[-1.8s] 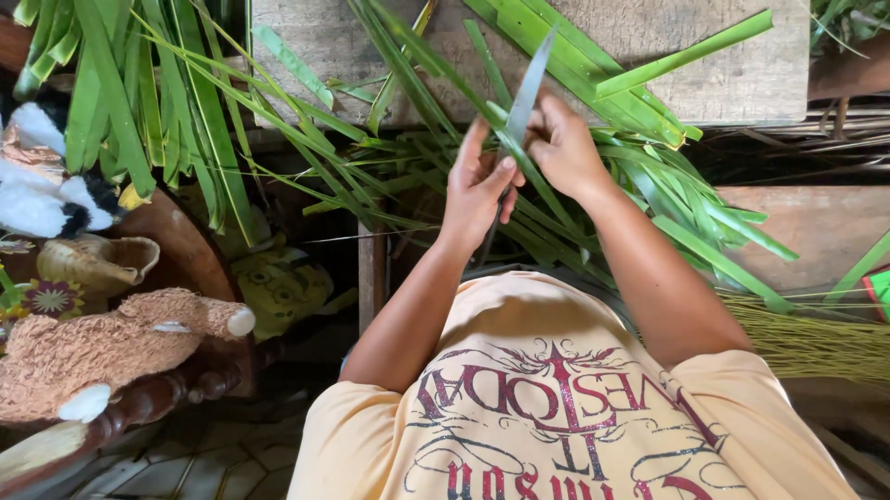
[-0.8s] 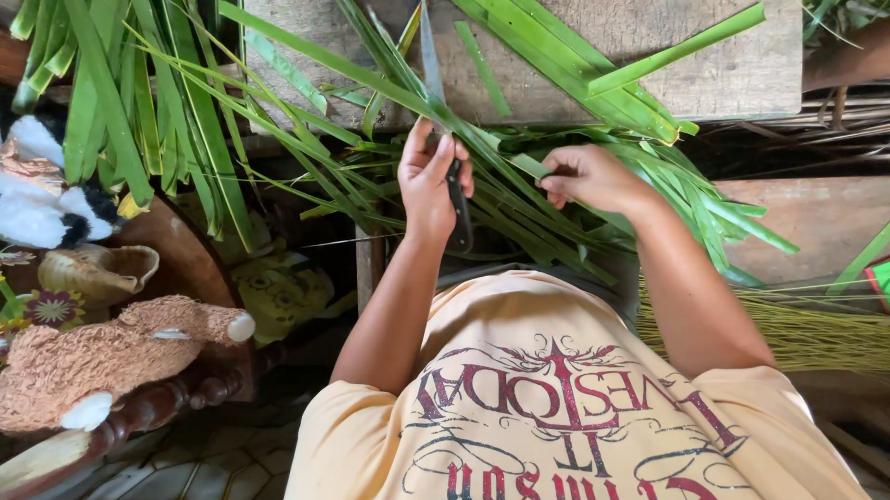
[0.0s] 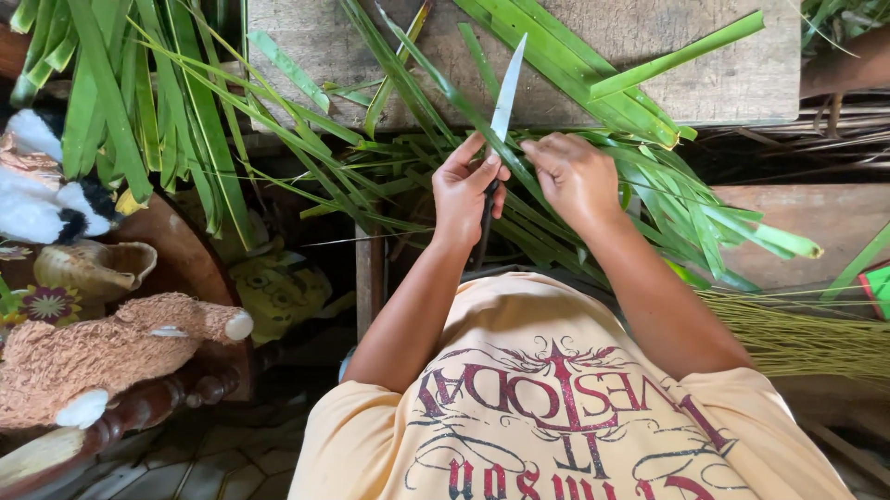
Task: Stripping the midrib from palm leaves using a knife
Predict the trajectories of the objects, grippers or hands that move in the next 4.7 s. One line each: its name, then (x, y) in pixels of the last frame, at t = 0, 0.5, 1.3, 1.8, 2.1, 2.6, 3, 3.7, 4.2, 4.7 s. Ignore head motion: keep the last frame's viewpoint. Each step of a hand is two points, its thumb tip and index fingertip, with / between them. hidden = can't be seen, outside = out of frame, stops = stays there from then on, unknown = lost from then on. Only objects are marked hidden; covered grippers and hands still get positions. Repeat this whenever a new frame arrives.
black-handled knife: (495, 150) (491, 146) (472, 123) (474, 118) (473, 121) (403, 114) (456, 136) (503, 185) (437, 115) (411, 105)
palm leaflet with thin midrib: (512, 153) (506, 143) (494, 142) (497, 138) (497, 140) (484, 113) (491, 130) (518, 98) (529, 142) (529, 157)
left hand: (493, 155)/(482, 127) (491, 156)/(478, 121) (472, 142)/(463, 116) (473, 143)/(472, 124) (472, 143)/(469, 119) (406, 121)/(396, 102) (456, 163)/(423, 102) (502, 207)/(477, 137) (455, 129)/(430, 86) (428, 121)/(405, 79)
right hand: (540, 159)/(522, 153) (528, 148)/(519, 139) (530, 158)/(512, 155) (521, 149)/(508, 132) (515, 152)/(495, 139) (572, 124)/(561, 123) (508, 160)/(512, 114) (500, 112)/(514, 117) (559, 170)/(550, 173) (562, 198)/(560, 201)

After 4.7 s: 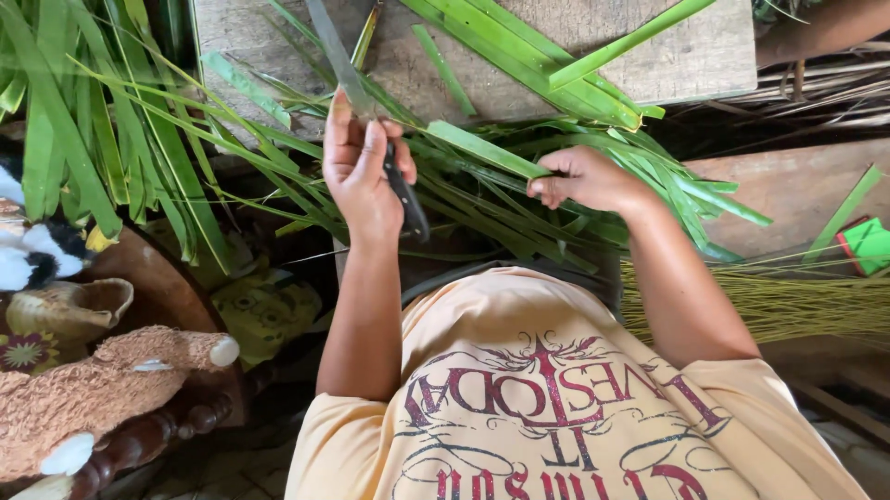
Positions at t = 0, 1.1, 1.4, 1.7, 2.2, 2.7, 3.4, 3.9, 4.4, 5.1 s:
black-handled knife: (366, 114) (515, 176) (511, 173) (509, 157) (439, 121) (450, 115) (436, 106) (376, 86) (540, 173) (488, 138)
palm leaflet with thin midrib: (494, 153) (511, 136) (511, 142) (510, 140) (490, 151) (490, 139) (487, 130) (501, 109) (642, 116) (555, 134)
left hand: (385, 128)/(357, 88) (515, 179)/(508, 137) (511, 177)/(506, 141) (507, 172)/(499, 137) (449, 142)/(432, 111) (459, 140)/(442, 107) (447, 122)/(423, 91) (394, 93)/(362, 62) (528, 202)/(530, 149) (491, 156)/(482, 111)
right hand: (533, 190)/(531, 193) (530, 160)/(540, 163) (525, 158)/(532, 169) (520, 160)/(523, 170) (524, 175)/(517, 162) (515, 149)/(507, 157) (508, 137)/(501, 137) (531, 126)/(526, 127) (661, 110)/(657, 114) (588, 150)/(577, 134)

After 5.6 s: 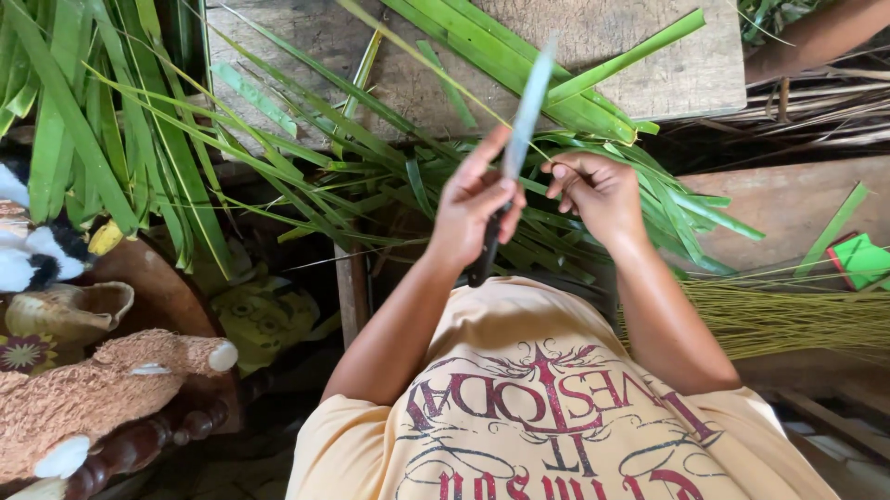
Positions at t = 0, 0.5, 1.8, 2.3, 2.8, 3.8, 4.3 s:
black-handled knife: (510, 167) (532, 179) (475, 139) (495, 147) (496, 165) (448, 126) (461, 138)
palm leaflet with thin midrib: (535, 150) (527, 145) (517, 150) (564, 171) (577, 181) (599, 202) (598, 214)
left hand: (509, 181)/(502, 127) (533, 198)/(527, 149) (479, 153)/(465, 116) (496, 164)/(481, 122) (499, 170)/(493, 135) (453, 140)/(434, 103) (459, 159)/(440, 112)
right hand: (557, 166)/(548, 164) (551, 158)/(542, 178) (529, 155)/(522, 159) (513, 141)/(509, 137) (524, 147)/(517, 154) (526, 167)/(516, 164) (520, 170)/(511, 165)

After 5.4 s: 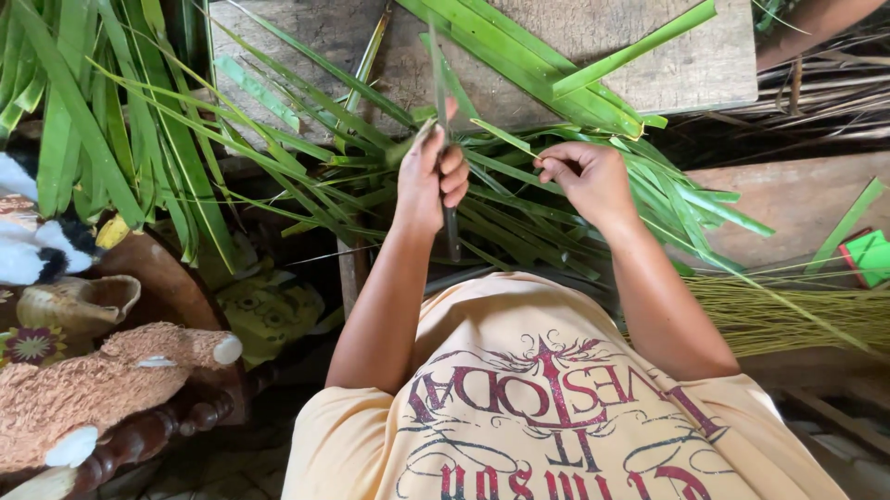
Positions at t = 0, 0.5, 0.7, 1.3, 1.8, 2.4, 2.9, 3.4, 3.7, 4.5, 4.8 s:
black-handled knife: (445, 139) (518, 173) (511, 165) (498, 154) (491, 158) (546, 206) (616, 251) (512, 161) (468, 157) (467, 133) (474, 131)
palm leaflet with thin midrib: (654, 229) (638, 234) (637, 234) (655, 239) (667, 261) (740, 268) (783, 300) hidden hidden hidden hidden
broad green palm leaflet: (520, 64) (520, 64) (520, 64) (520, 64) (520, 64) (520, 64) (520, 64) (520, 64) (515, 60) (510, 56) (488, 111)
left hand: (448, 130)/(458, 105) (521, 179)/(491, 126) (514, 169)/(479, 120) (505, 162)/(469, 110) (500, 161)/(488, 125) (544, 215)/(547, 189) (616, 261)/(624, 235) (519, 173)/(513, 146) (476, 172)/(468, 143) (470, 142)/(461, 120) (476, 138)/(470, 111)
right hand: (545, 163)/(537, 158) (541, 151)/(530, 150) (535, 151)/(525, 151) (547, 161)/(538, 159) (547, 166)/(539, 159) (603, 240)/(596, 239) (635, 278)/(634, 272) (586, 124)/(582, 123) (528, 91)/(539, 66) (532, 43)/(540, 41) (500, 128)/(501, 115)

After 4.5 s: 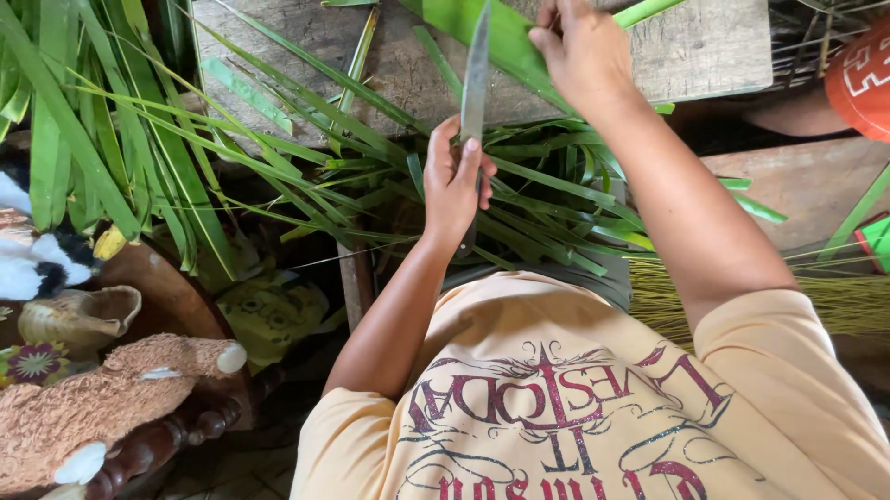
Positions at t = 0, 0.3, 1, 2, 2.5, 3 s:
black-handled knife: (471, 132) (479, 129) (489, 165) (474, 128) (415, 106) (476, 126)
broad green palm leaflet: (515, 49) (493, 108) (469, 115) (497, 140) (486, 134) (504, 131)
left hand: (475, 142)/(465, 119) (481, 137)/(474, 108) (486, 168)/(482, 136) (476, 136)/(481, 138) (420, 114)/(408, 84) (474, 134)/(458, 97)
right hand: (538, 34)/(546, 31) (506, 125)/(506, 110) (501, 143)/(502, 150) (483, 133)/(474, 129) (512, 163)/(501, 165) (492, 130)/(481, 127)

